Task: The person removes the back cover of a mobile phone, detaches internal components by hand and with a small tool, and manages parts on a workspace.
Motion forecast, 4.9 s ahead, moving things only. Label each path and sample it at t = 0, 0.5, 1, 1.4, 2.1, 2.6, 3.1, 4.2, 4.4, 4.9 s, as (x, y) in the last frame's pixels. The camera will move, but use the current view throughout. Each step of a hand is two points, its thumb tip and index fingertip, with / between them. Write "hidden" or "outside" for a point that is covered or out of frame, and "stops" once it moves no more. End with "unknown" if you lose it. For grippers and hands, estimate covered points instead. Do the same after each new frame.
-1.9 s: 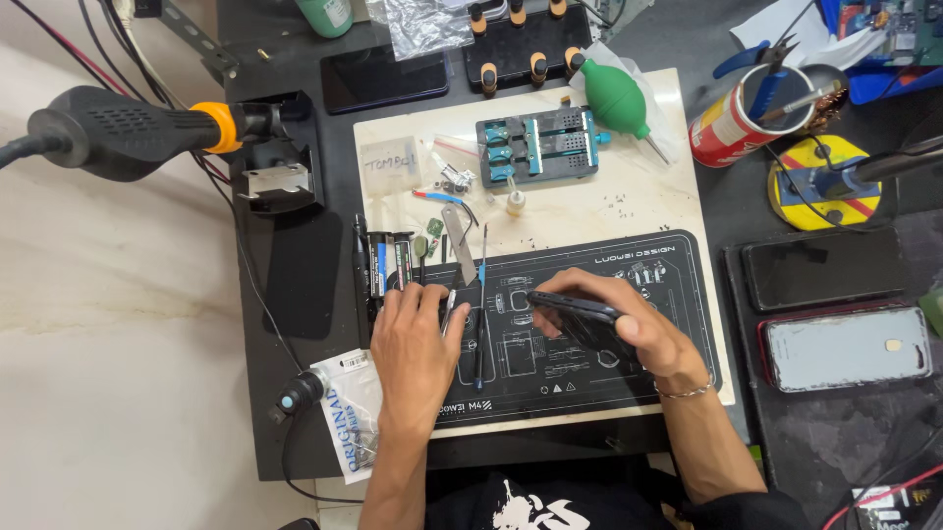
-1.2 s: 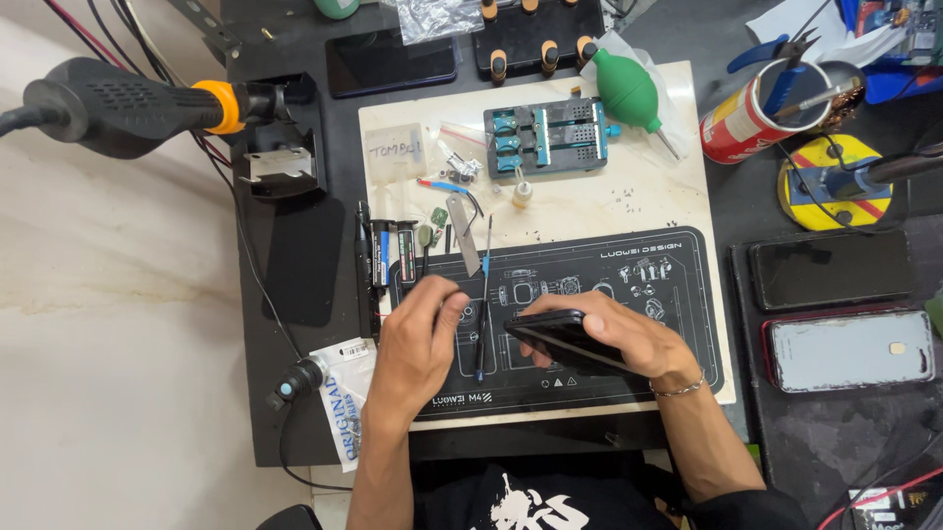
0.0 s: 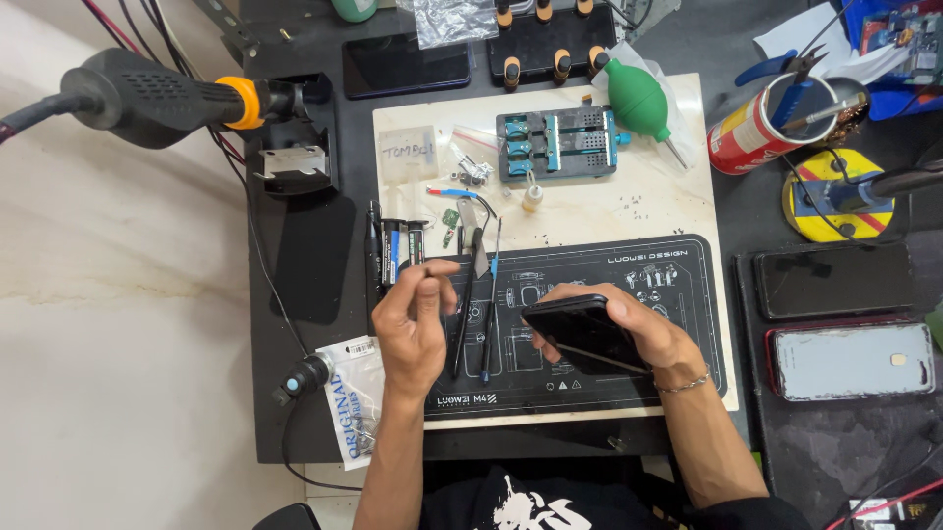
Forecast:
silver craft knife: (424, 280) (447, 325) (446, 319) (445, 320) (446, 333) (451, 342) (445, 324) (469, 325) (470, 322) (469, 344)
left hand: (439, 268)/(457, 261) (508, 315)/(509, 303) (490, 310)/(507, 296) (485, 310)/(506, 288) (492, 310)/(504, 285) (496, 315)/(501, 288) (489, 311)/(505, 289) (522, 310)/(522, 299) (522, 309)/(522, 300) (511, 305)/(518, 281)
right hand: (615, 302)/(536, 324) (613, 307)/(534, 327) (608, 300)/(533, 324) (603, 297)/(537, 325) (598, 292)/(536, 322) (586, 294)/(531, 322) (588, 290)/(533, 315) (648, 319)/(541, 320) (655, 311)/(543, 313) (630, 321)/(541, 303)

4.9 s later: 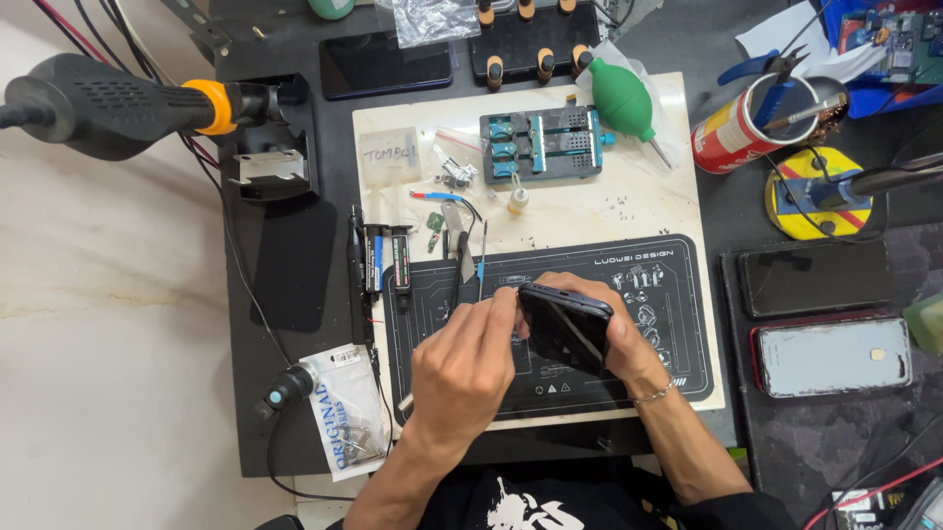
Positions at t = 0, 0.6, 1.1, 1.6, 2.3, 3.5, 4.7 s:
black smartphone being repaired: (564, 325) (570, 322) (569, 325) (557, 321) (560, 326) (572, 307) (566, 299)
silver craft knife: (457, 350) (461, 334) (459, 331) (452, 332) (453, 342) (440, 323) (432, 333)
left hand: (499, 309)/(505, 285) (508, 300)/(510, 284) (511, 304)/(513, 293) (499, 296)/(500, 286) (493, 300)/(504, 283) (477, 289)/(484, 280) (433, 265)/(428, 255)
right hand: (618, 323)/(530, 305) (635, 307)/(532, 298) (624, 285)/(544, 304) (606, 279)/(525, 296) (616, 308)/(524, 308) (628, 255)/(529, 265) (621, 230)/(523, 249)

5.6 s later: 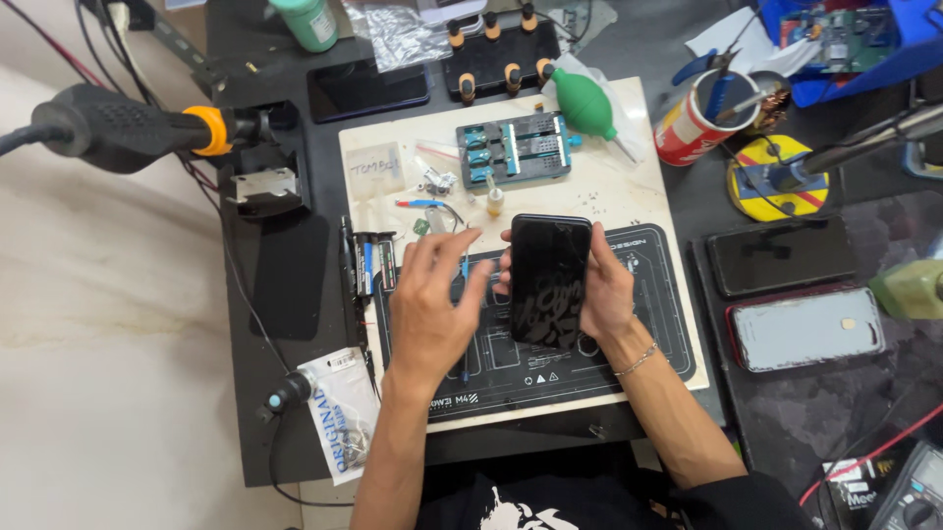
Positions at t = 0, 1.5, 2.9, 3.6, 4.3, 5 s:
black smartphone being repaired: (548, 280) (562, 278) (569, 276) (572, 263) (574, 252) (579, 250)
left hand: (485, 266)/(476, 232) (590, 295)/(550, 231) (588, 319)/(624, 308) (586, 334)/(618, 355) (583, 353)/(618, 361) (591, 327)/(563, 270)
right hand: (600, 211)/(509, 222) (618, 257)/(542, 232) (589, 245)/(546, 229) (596, 285)/(561, 217) (596, 295)/(566, 205) (586, 297)/(589, 188)

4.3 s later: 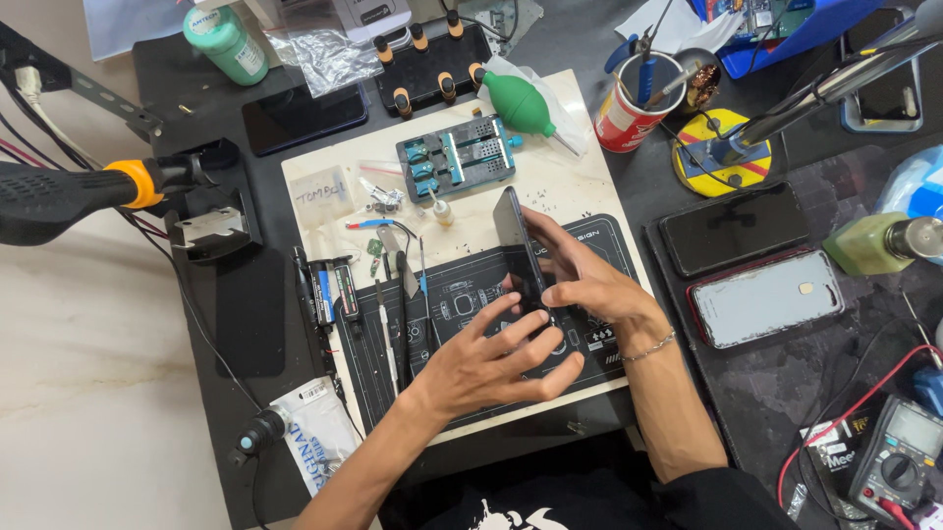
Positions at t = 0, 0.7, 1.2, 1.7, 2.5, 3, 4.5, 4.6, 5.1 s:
left hand: (544, 357)/(575, 363) (545, 333)/(514, 277) (542, 341)/(503, 288) (542, 345)/(500, 291) (540, 348)/(502, 297) (541, 345)/(507, 295) (524, 333)/(513, 297) (523, 331)/(512, 297) (522, 322)/(514, 295)
right hand: (547, 300)/(512, 210) (536, 304)/(531, 191) (536, 313)/(523, 204) (544, 318)/(508, 215) (542, 325)/(508, 216) (535, 326)/(507, 220) (529, 277)/(525, 197) stops

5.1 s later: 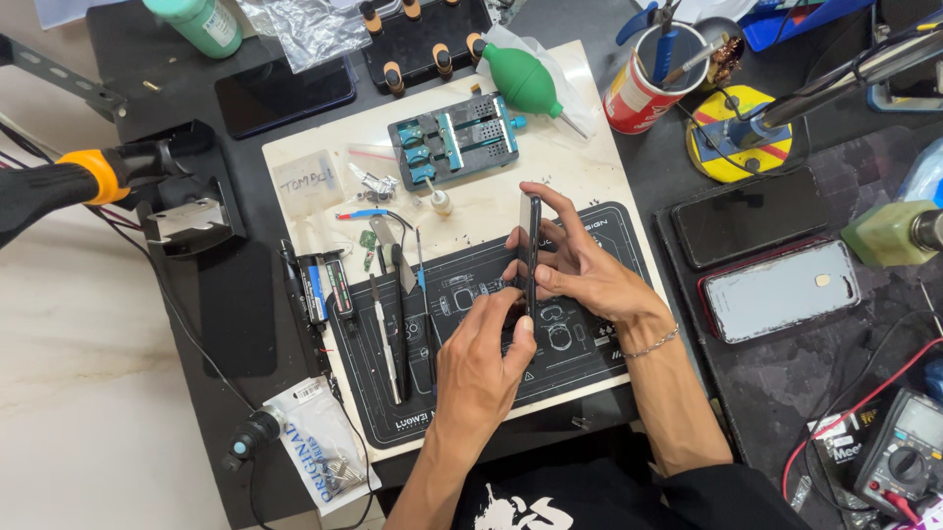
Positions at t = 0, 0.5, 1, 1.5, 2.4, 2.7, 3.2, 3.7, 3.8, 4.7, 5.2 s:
black smartphone being repaired: (530, 262) (529, 262) (529, 277) (529, 283) (533, 283) (533, 281) (535, 281) (531, 289) (533, 290) (530, 308) (521, 307)
silver craft knife: (385, 342) (385, 342) (385, 342) (376, 337) (492, 359) (502, 383) (509, 400) (491, 371) (488, 370) (482, 383) (481, 370)
left hand: (524, 321)/(515, 293) (523, 308)/(515, 293) (499, 311)/(489, 326) (380, 318)/(367, 323) (520, 327)/(510, 321) (530, 326)/(522, 328) (531, 326)/(522, 337) (531, 321)/(523, 327) (530, 323)/(522, 327) (527, 328)/(519, 334) (520, 328)/(510, 336)
right hand: (535, 278)/(528, 186) (532, 279)/(526, 188) (529, 286)/(524, 188) (528, 288)/(520, 191) (541, 265)/(526, 192) (541, 265)/(524, 191) (538, 264)/(525, 191) (539, 278)/(519, 201) (539, 280)/(517, 202) (531, 298)/(504, 219) (522, 302)/(502, 223)

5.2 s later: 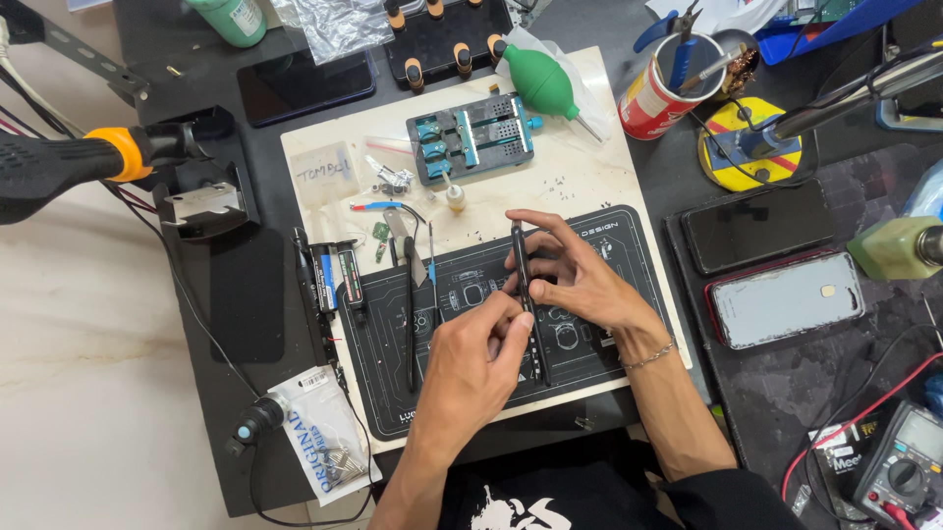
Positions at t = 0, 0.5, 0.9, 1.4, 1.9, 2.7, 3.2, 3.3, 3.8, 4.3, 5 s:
silver craft knife: (488, 359) (473, 356) (464, 354) (441, 359) (352, 358) (371, 342) (371, 342) (371, 342) (371, 342) (371, 342) (357, 343)
left hand: (528, 319)/(517, 328) (521, 320)/(515, 320) (513, 316)/(513, 311) (509, 318)/(510, 310) (375, 295)/(375, 295) (528, 346)/(502, 306) (541, 355)/(511, 295) (540, 356)/(512, 298) (542, 360)/(506, 286) (454, 327)/(439, 317) (384, 323)/(375, 326)
right hand: (530, 294)/(513, 217) (528, 323)/(507, 212) (527, 326)/(505, 208) (528, 339)/(507, 210) (526, 337)/(511, 209) (527, 322)/(522, 194) (534, 324)/(518, 197) (534, 325)/(516, 199) (549, 324)/(512, 205) (540, 334)/(503, 214) (530, 352)/(490, 227)

